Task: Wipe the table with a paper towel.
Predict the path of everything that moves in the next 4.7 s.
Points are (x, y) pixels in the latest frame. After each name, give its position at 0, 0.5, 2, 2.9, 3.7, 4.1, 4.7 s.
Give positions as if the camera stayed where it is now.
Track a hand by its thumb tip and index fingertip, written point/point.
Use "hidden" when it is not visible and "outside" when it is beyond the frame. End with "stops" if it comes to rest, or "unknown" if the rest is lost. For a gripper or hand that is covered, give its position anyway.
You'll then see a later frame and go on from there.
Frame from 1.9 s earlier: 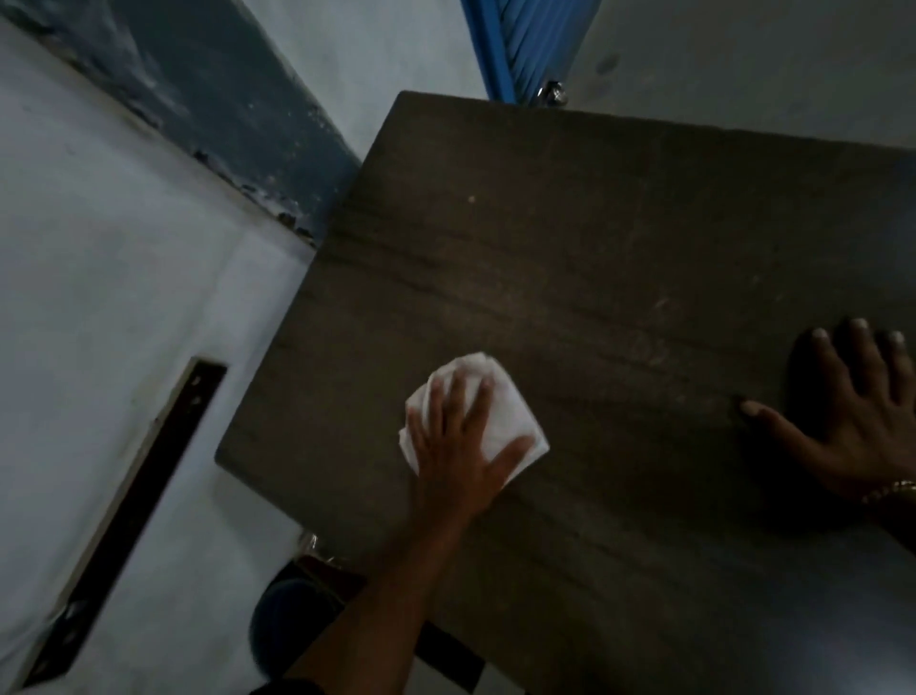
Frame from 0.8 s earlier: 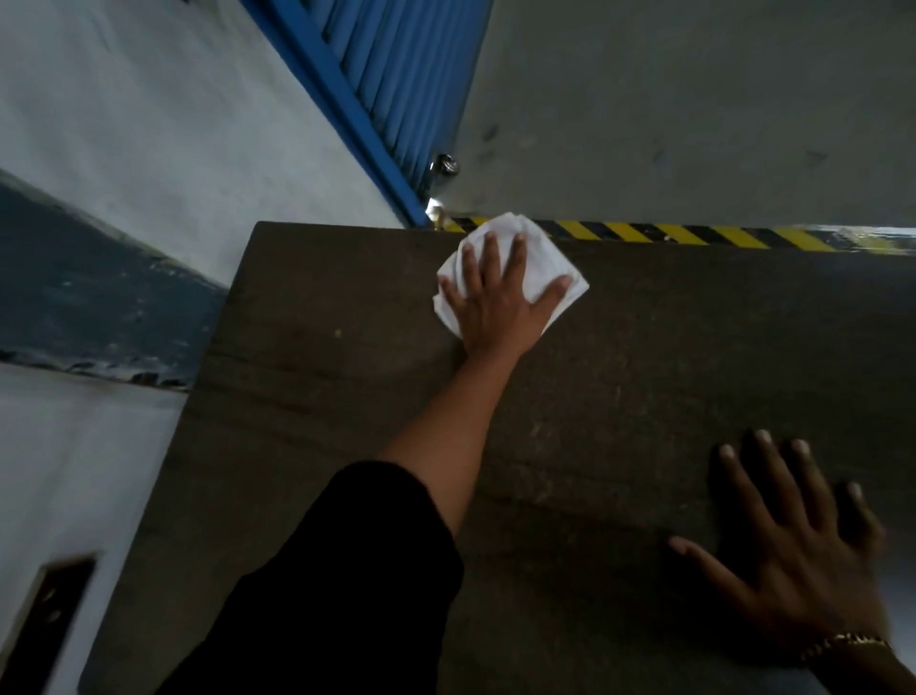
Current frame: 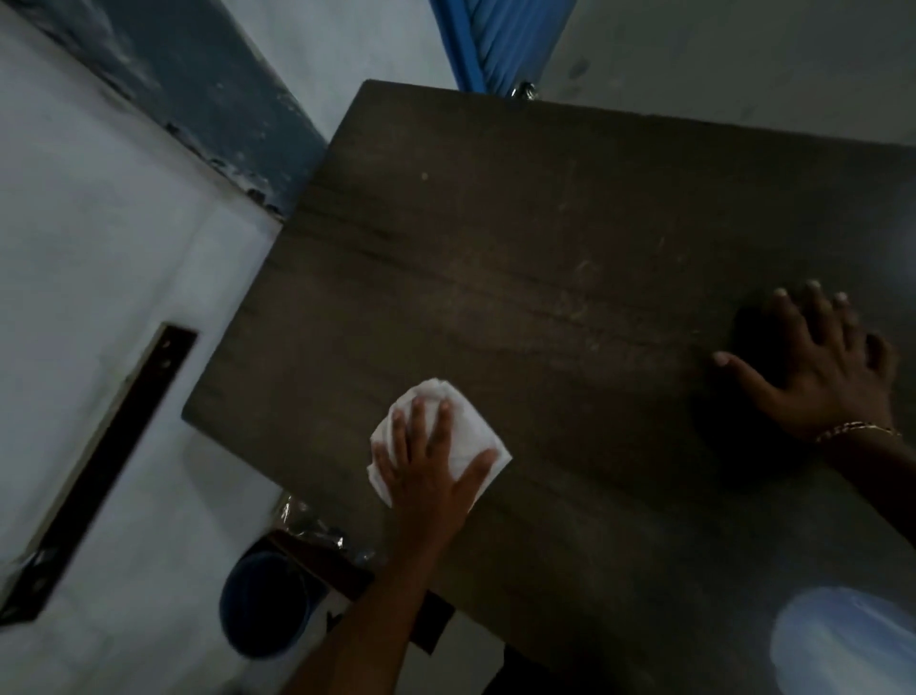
white paper towel: (438, 441) (479, 467) (465, 541) (696, 166) (537, 505) (551, 590) (617, 498)
left hand: (489, 451)/(443, 403) (541, 471)/(495, 426) (527, 560)/(480, 497) (756, 186)/(722, 133) (603, 535)/(550, 460) (595, 579)/(548, 520) (546, 356)/(531, 309)
right hand: (724, 351)/(779, 293) (788, 367)/(841, 312) (812, 388)/(867, 326) (811, 387)/(864, 337) (827, 396)/(868, 328) (728, 566)/(739, 482) (566, 504)/(600, 460)

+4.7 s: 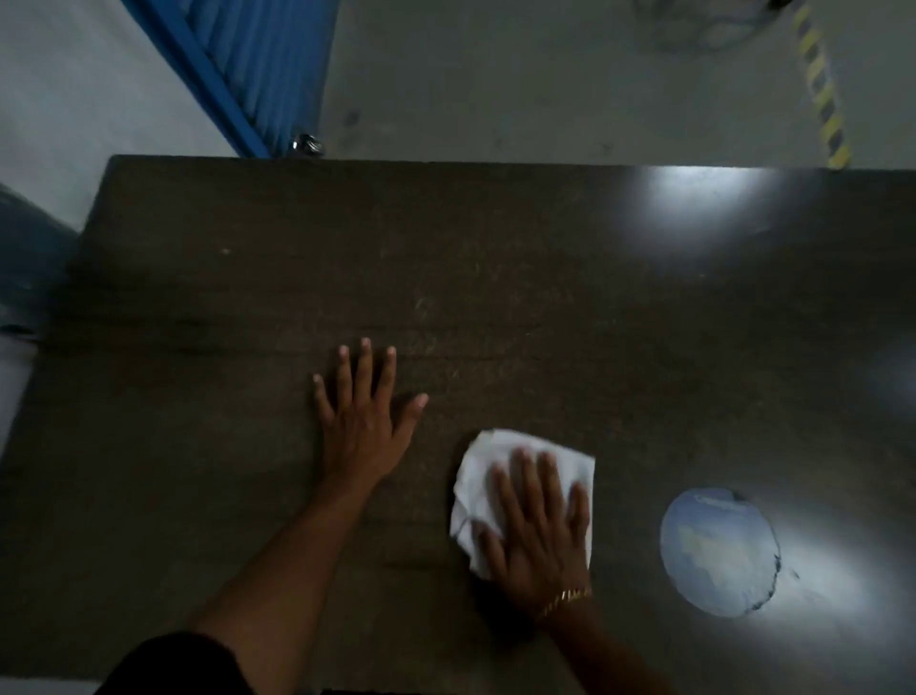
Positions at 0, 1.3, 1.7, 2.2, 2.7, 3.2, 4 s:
white paper towel: (522, 502) (576, 514) (617, 597) (614, 230) (644, 321) (721, 667) (727, 233)
left hand: (419, 398)/(388, 357) (455, 381)/(424, 338) (516, 352)/(483, 311) (506, 356)/(479, 315) (509, 356)/(481, 316) (617, 342)/(588, 296) (612, 359)/(581, 313)
right hand: (484, 529)/(497, 474) (528, 540)/(545, 469) (560, 620)/(583, 547) (576, 243)/(592, 206) (599, 339)/(615, 293) (659, 694)/(689, 610) (684, 248)/(700, 208)

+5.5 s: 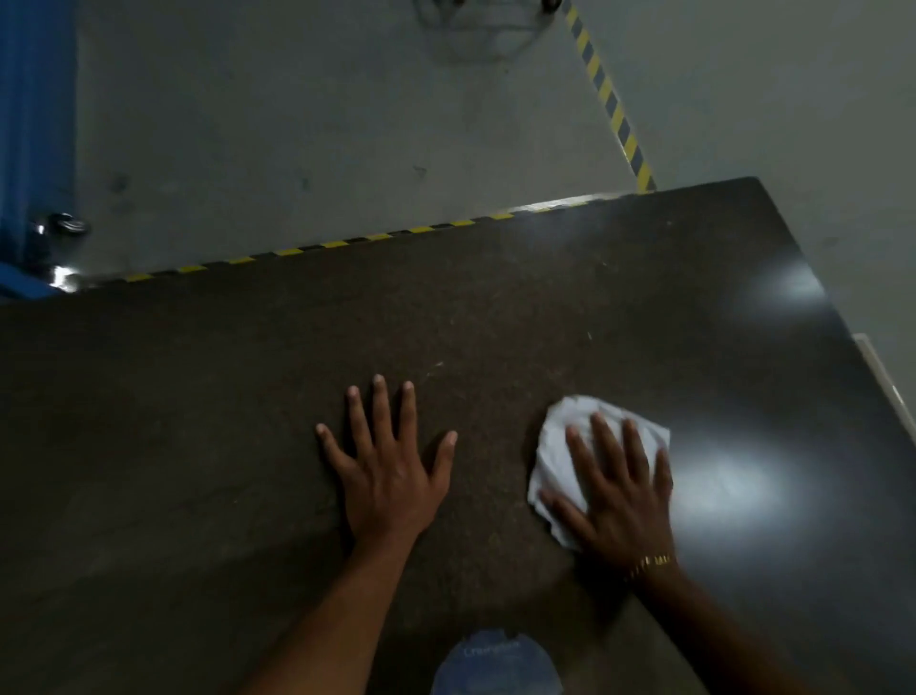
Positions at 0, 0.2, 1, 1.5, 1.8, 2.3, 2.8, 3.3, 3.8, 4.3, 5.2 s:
white paper towel: (598, 469) (549, 323) (683, 541) (730, 563) (664, 353) (621, 242) (776, 568) (814, 560) (710, 258) (736, 299) (874, 493)
left hand: (446, 436)/(401, 390) (445, 438)/(401, 393) (477, 431)/(451, 379) (546, 418)/(500, 373) (547, 420)/(499, 375) (548, 419)/(501, 373) (572, 416)/(541, 363) (628, 426)/(581, 373) (624, 432)/(579, 375) (629, 429)/(585, 377) (671, 411)/(621, 364)
right hand: (552, 496)/(571, 435) (507, 342)/(526, 294) (635, 566)/(653, 493) (688, 597)/(696, 523) (624, 374)/(632, 325) (583, 262)/(594, 218) (727, 591)/(748, 523) (764, 582)/(783, 521) (674, 273)/(682, 235) (704, 314)/(702, 272) (826, 511)/(837, 454)

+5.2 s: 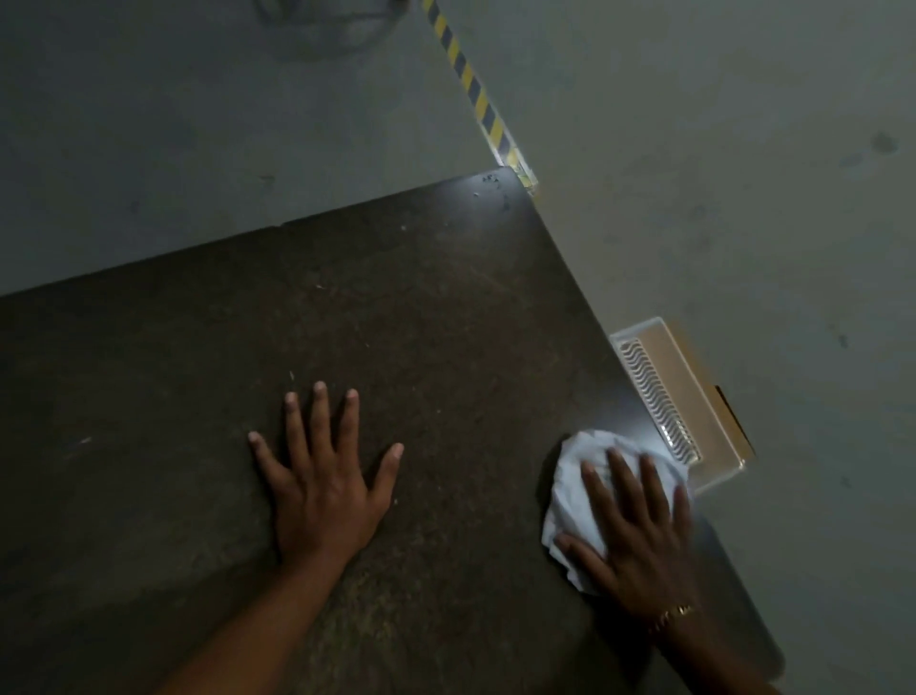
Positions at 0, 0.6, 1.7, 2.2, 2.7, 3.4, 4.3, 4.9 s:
white paper towel: (614, 507) (484, 203) (688, 565) outside outside outside outside outside
left hand: (390, 450)/(340, 400) (391, 451)/(343, 399) (395, 454)/(345, 403) outside outside unknown
right hand: (567, 536)/(588, 466) (442, 216)/(463, 177) (638, 574)/(671, 520) outside/(578, 688) outside outside outside outside

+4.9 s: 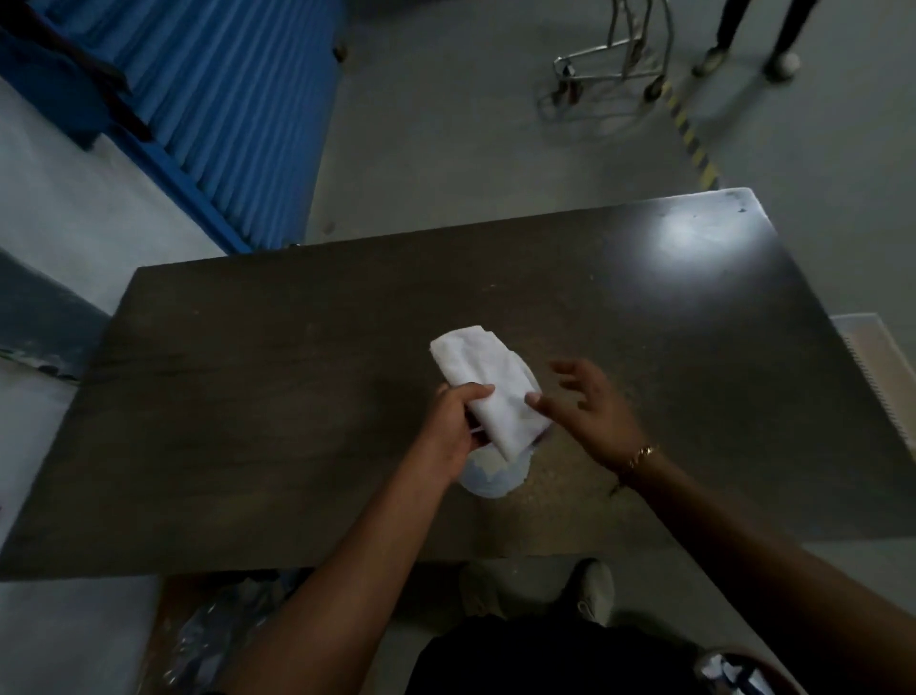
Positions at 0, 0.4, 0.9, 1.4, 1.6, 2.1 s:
white paper towel: (491, 390) (576, 411) (881, 386) (884, 364) (866, 369) (859, 364)
left hand: (494, 391)/(482, 380) (569, 409)/(565, 400) (683, 411)/(669, 398) (732, 386)/(720, 355) (733, 385)/(710, 363) (706, 377)/(691, 354)
right hand: (523, 391)/(540, 369) (593, 417)/(594, 402) (901, 398)/(903, 391) (915, 365)/(912, 363) (896, 369)/(889, 367) (874, 376)/(875, 366)

